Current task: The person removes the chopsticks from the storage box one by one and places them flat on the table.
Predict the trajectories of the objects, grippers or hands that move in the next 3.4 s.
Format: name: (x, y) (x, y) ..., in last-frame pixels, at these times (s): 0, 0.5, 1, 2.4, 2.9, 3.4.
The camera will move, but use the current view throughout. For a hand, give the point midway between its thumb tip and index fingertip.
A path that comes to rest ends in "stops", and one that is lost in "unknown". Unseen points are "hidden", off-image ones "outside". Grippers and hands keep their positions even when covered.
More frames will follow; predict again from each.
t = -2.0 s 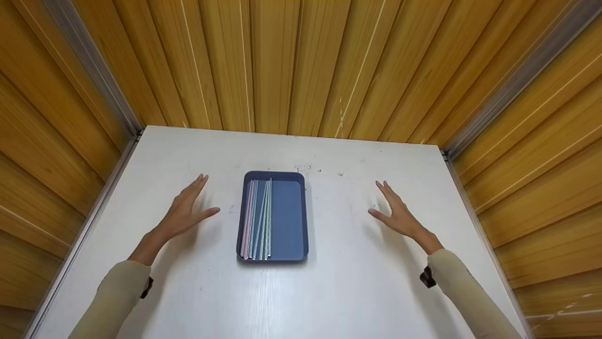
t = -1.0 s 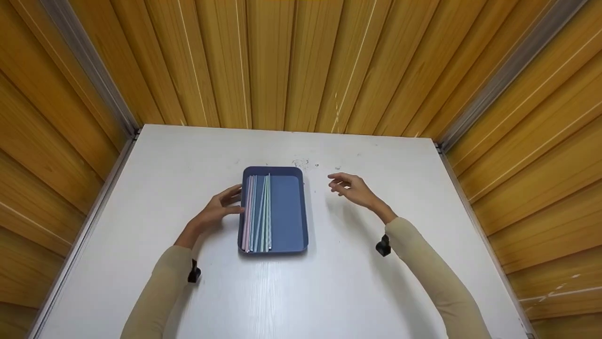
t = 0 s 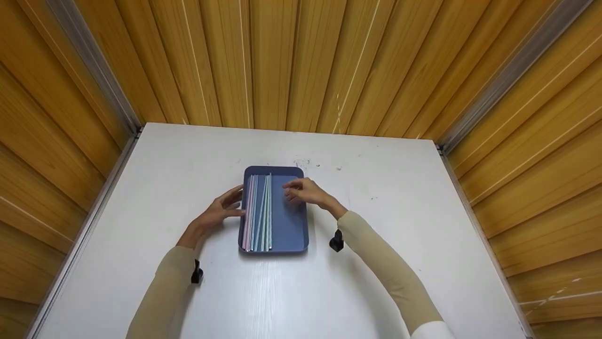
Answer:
light blue chopstick: (271, 211) (271, 211) (271, 211) (278, 213) (283, 206) (294, 201)
right hand: (290, 192) (281, 201) (275, 204) (278, 207) (283, 201) (294, 196)

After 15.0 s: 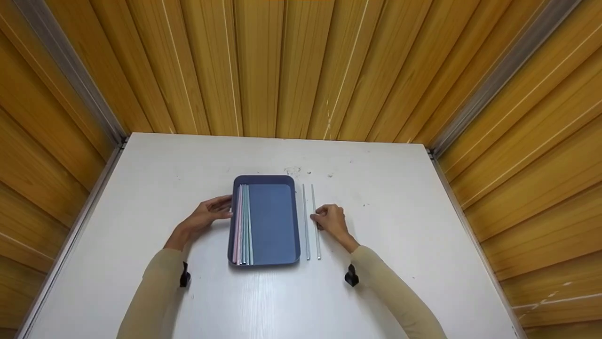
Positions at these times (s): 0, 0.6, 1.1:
right hand: (319, 218) (322, 210) (309, 189)

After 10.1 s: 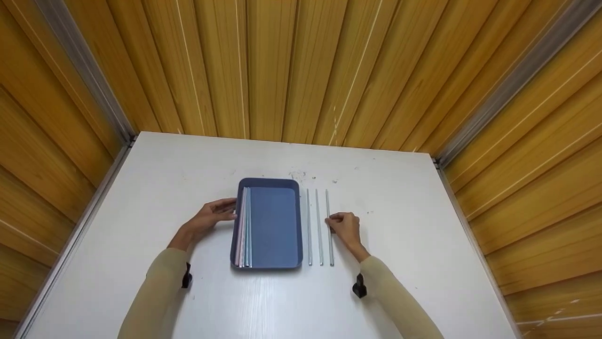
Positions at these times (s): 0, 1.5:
right hand: (332, 222) (305, 199)

